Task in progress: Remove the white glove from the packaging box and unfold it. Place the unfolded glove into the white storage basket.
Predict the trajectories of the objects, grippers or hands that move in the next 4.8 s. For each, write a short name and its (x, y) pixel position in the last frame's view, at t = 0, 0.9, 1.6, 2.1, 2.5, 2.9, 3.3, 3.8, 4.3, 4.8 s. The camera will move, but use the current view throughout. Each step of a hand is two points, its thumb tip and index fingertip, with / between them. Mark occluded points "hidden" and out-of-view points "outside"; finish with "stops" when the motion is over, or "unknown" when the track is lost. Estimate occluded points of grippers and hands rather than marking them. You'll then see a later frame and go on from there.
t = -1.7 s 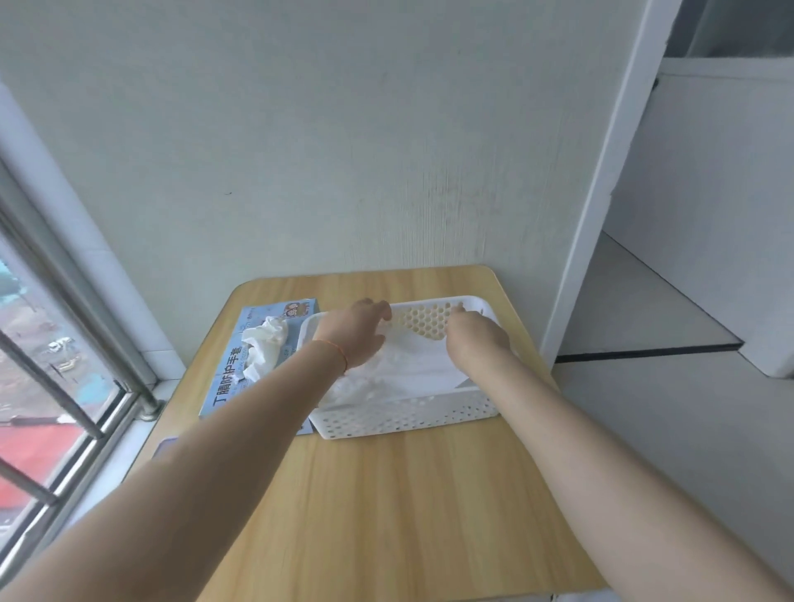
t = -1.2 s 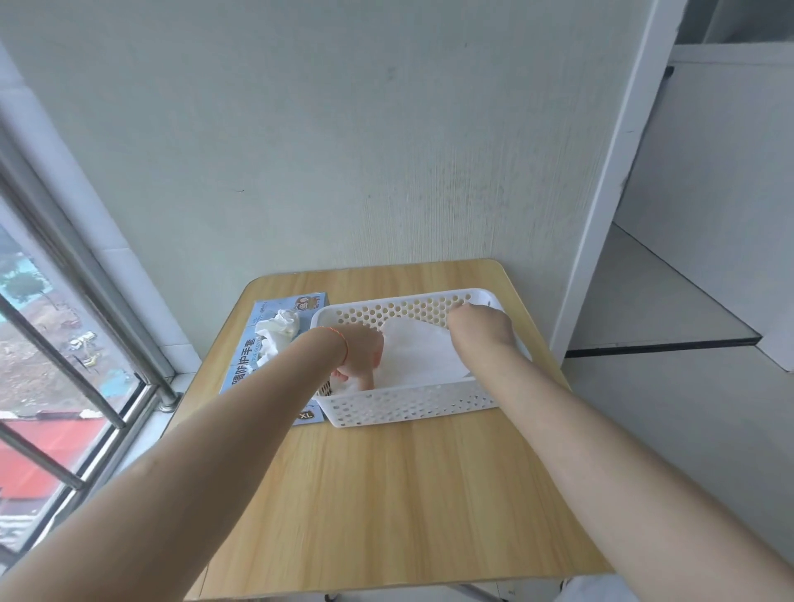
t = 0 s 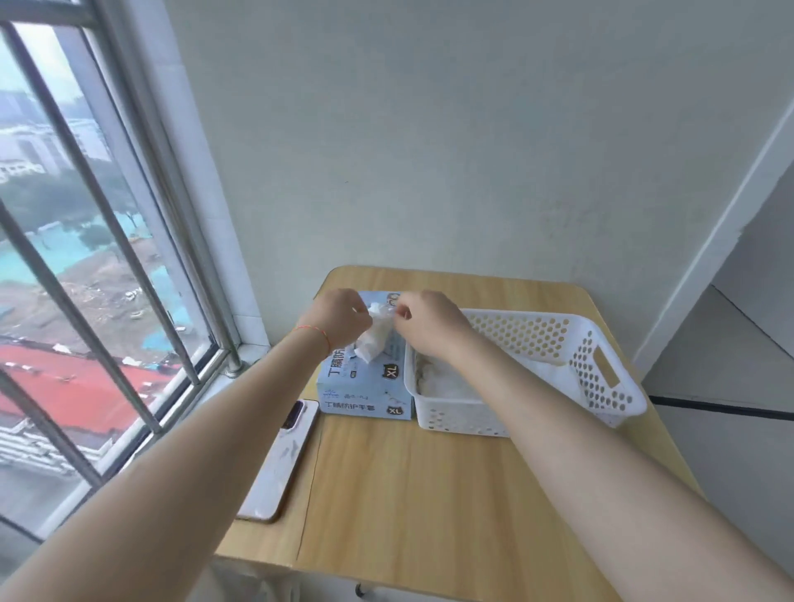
white disposable glove: (376, 333) (363, 331) (377, 302) (407, 291) (373, 353) (371, 378) (355, 378) (365, 368) (421, 361) (513, 371)
left hand: (361, 315)/(366, 315) (377, 369)/(353, 305) (340, 305)/(341, 277) (380, 287)/(390, 314) (390, 306)/(394, 306) (402, 328)/(385, 310) (385, 311)/(379, 322) (375, 356)/(368, 366) (410, 326)/(401, 338) (472, 342)/(465, 347)
right hand: (400, 314)/(400, 324) (378, 322)/(387, 328) (396, 264)/(387, 262) (434, 276)/(418, 255) (395, 261)/(392, 279) (374, 313)/(387, 311) (370, 315)/(392, 313) (404, 275)/(416, 278) (498, 329)/(484, 331) (565, 347)/(568, 321)

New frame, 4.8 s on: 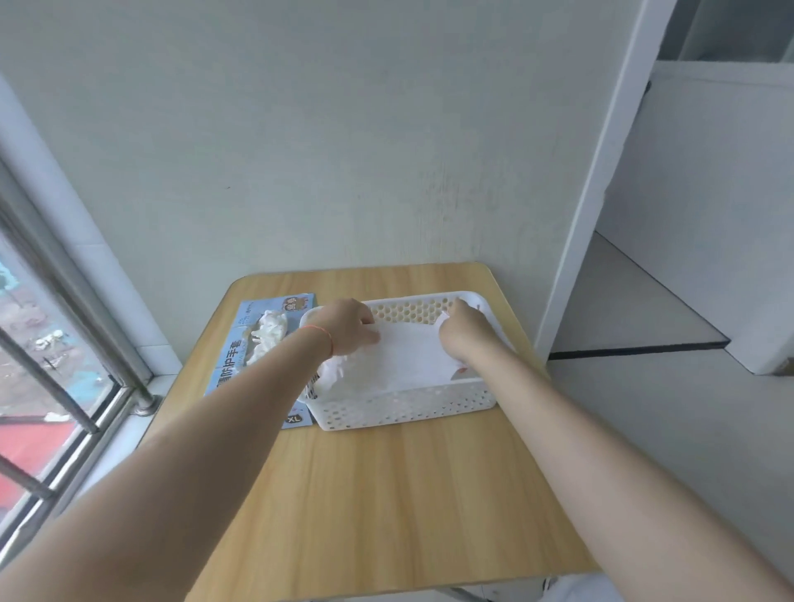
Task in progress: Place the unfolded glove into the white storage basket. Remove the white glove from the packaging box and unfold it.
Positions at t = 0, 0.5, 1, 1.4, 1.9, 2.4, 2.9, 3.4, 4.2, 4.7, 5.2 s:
white disposable glove: (397, 356) (424, 358) (333, 376) stops
white disposable glove: hidden hidden hidden (268, 332) (258, 338) (255, 345) (247, 313) (242, 311) (234, 355) (272, 361) (248, 352)
left hand: (370, 334)/(363, 340) (417, 381)/(406, 345) (356, 330)/(356, 326) (266, 354)/(253, 355) (261, 361)/(251, 368) (278, 386)/(243, 318) (279, 383)/(239, 312) (237, 294)/(236, 309) (239, 270)/(264, 289) (248, 336)/(251, 337) (226, 334)/(230, 344)
right hand: (455, 324)/(458, 298) (469, 338)/(466, 292) (436, 322)/(422, 308) (297, 321)/(292, 322) (282, 312)/(279, 310) (272, 308)/(267, 315) (253, 240)/(251, 245) (271, 267)/(258, 259) (225, 264)/(226, 281) (245, 287)/(264, 292) (290, 264)/(309, 279)

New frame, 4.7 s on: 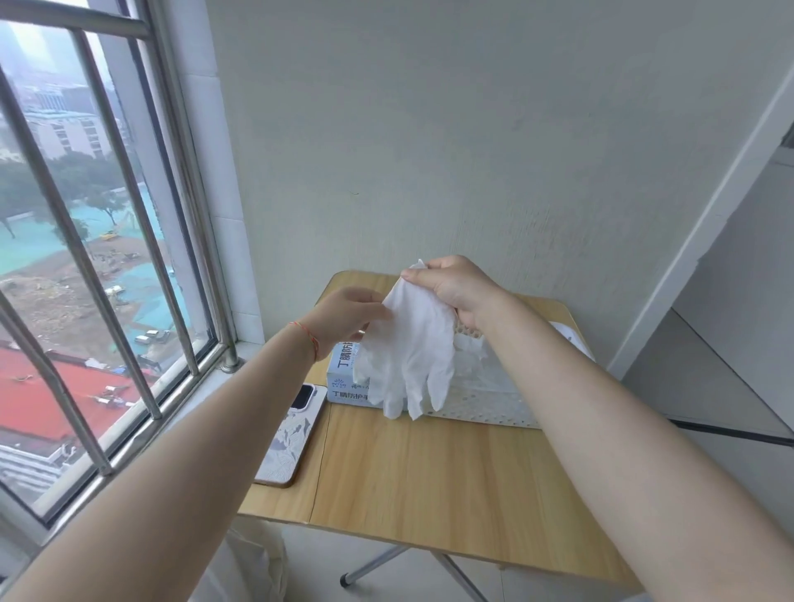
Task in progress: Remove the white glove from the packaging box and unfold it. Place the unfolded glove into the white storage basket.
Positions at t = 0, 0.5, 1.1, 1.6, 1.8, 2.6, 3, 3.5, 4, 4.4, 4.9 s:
white disposable glove: (407, 341) (388, 330) (481, 354) (504, 367) (509, 367) (450, 363) stops
white disposable glove: hidden hidden hidden hidden hidden (381, 322) (378, 328) (380, 317) (390, 304) (396, 305) (399, 306)
left hand: (390, 317)/(392, 319) (376, 312)/(369, 321) (464, 332)/(452, 335) (493, 339)/(492, 326) (492, 390)/(485, 349) (357, 307)/(360, 309) (379, 318)/(377, 312) (376, 294)/(373, 291) (390, 309)/(381, 297) (378, 341)/(368, 321) (387, 319)/(386, 313)
right hand: (399, 278)/(406, 285) (431, 267)/(450, 282) (530, 322)/(540, 339) (556, 356)/(551, 326) (561, 351)/(553, 323) (413, 307)/(409, 307) (392, 300)/(388, 303) (387, 286)/(391, 291) (395, 266)/(392, 271) (411, 260)/(408, 263) (412, 262)/(407, 266)

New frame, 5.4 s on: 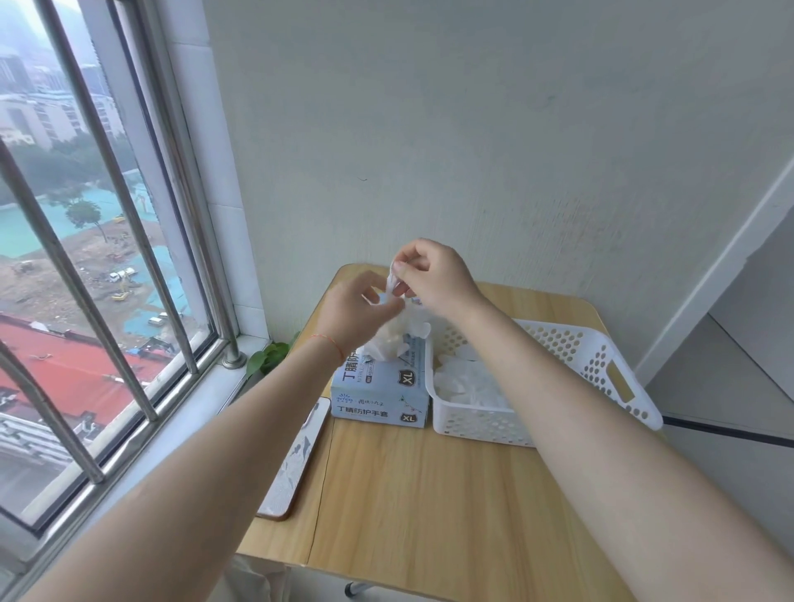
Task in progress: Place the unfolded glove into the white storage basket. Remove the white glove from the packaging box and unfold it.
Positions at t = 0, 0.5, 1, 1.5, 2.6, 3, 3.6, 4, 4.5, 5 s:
white disposable glove: (399, 320) (387, 318) (396, 316) (411, 284) (463, 304) (454, 307) (436, 340) (428, 342) stops
left hand: (399, 296)/(389, 296) (349, 312)/(340, 293) (343, 313)/(339, 304) (407, 364)/(379, 335) (421, 298)/(399, 282) (442, 281)/(435, 289) (413, 276)/(415, 290) (402, 286)/(407, 299) (411, 288)/(418, 306) (398, 352)/(410, 349)
right hand: (400, 264)/(396, 264) (416, 286)/(411, 285) (443, 282)/(428, 285) (453, 227)/(439, 221) (459, 212)/(463, 214) (477, 204)/(481, 214) (469, 255)/(487, 258) (460, 285)/(465, 289) (449, 283)/(455, 286) (466, 265)/(476, 268)

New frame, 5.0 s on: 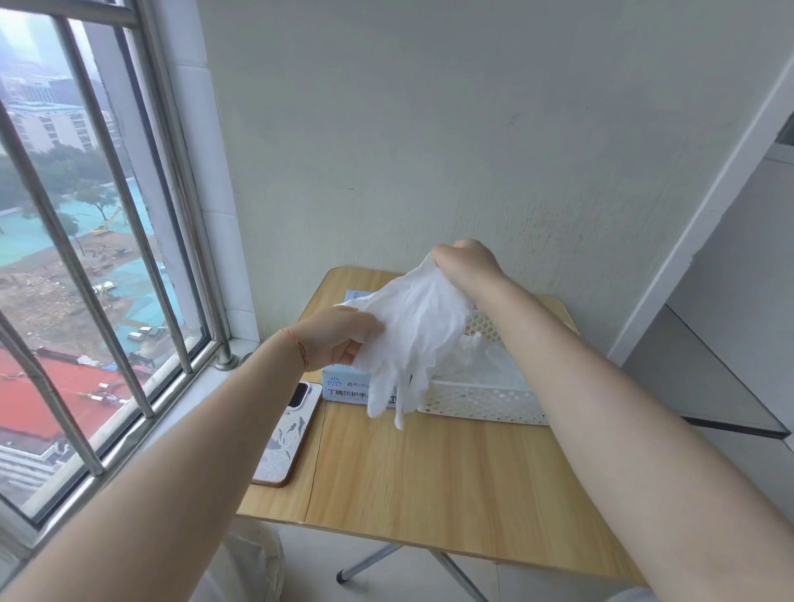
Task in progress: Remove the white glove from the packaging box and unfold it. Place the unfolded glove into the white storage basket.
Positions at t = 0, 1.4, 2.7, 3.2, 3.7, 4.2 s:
white disposable glove: (411, 329) (527, 361) (464, 356) stops
white disposable glove: hidden (371, 323) (375, 311) (375, 329) (393, 281) (420, 248)
left hand: (382, 335)/(393, 334) (483, 381)/(467, 371) (356, 296)/(353, 290) (380, 275)/(380, 276) (377, 348)/(360, 320) (375, 343)/(361, 340)
right hand: (440, 259)/(449, 261) (555, 350)/(551, 326) (395, 263)/(395, 277) (373, 282)/(385, 282) (412, 235)/(422, 244) (458, 200)/(456, 218)

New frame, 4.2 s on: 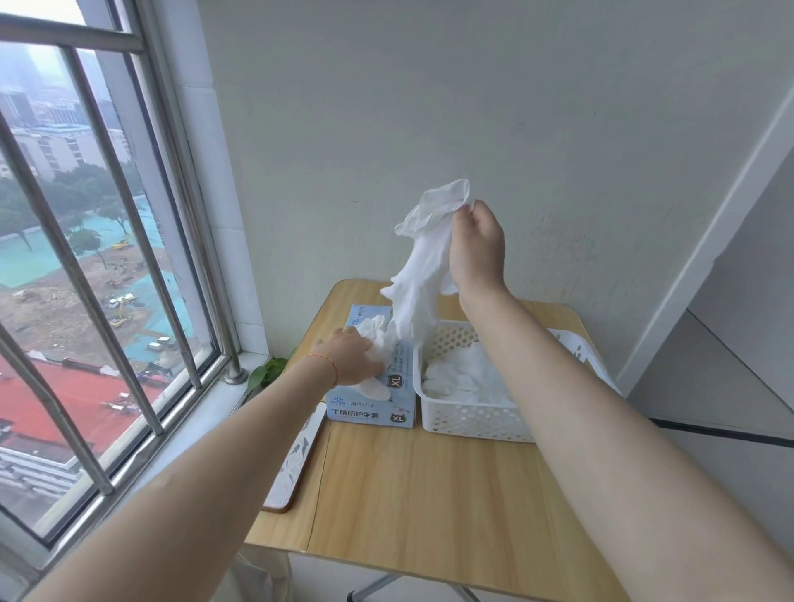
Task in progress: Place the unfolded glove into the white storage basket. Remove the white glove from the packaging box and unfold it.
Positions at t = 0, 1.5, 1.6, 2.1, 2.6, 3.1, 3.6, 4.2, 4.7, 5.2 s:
white disposable glove: (423, 263) (425, 323) (426, 324) (430, 323) (388, 358) (403, 374) (408, 353) (485, 371) (501, 376) (510, 377)
left hand: (380, 360)/(366, 356) (383, 360)/(378, 362) (381, 353)/(374, 359) (422, 281)/(435, 277) (427, 293)/(426, 307) (407, 362)/(407, 363) (391, 348)/(399, 358) (469, 352)/(454, 351) (480, 340)/(485, 328) (483, 398)/(481, 396)
right hand: (461, 213)/(459, 232) (459, 286)/(444, 283) (457, 284)/(445, 287) (443, 268)/(425, 263) (402, 313)/(403, 306) (410, 303)/(423, 302) (455, 296)/(458, 298) (544, 355)/(532, 353) (560, 356)/(580, 329) (561, 360)/(571, 325)

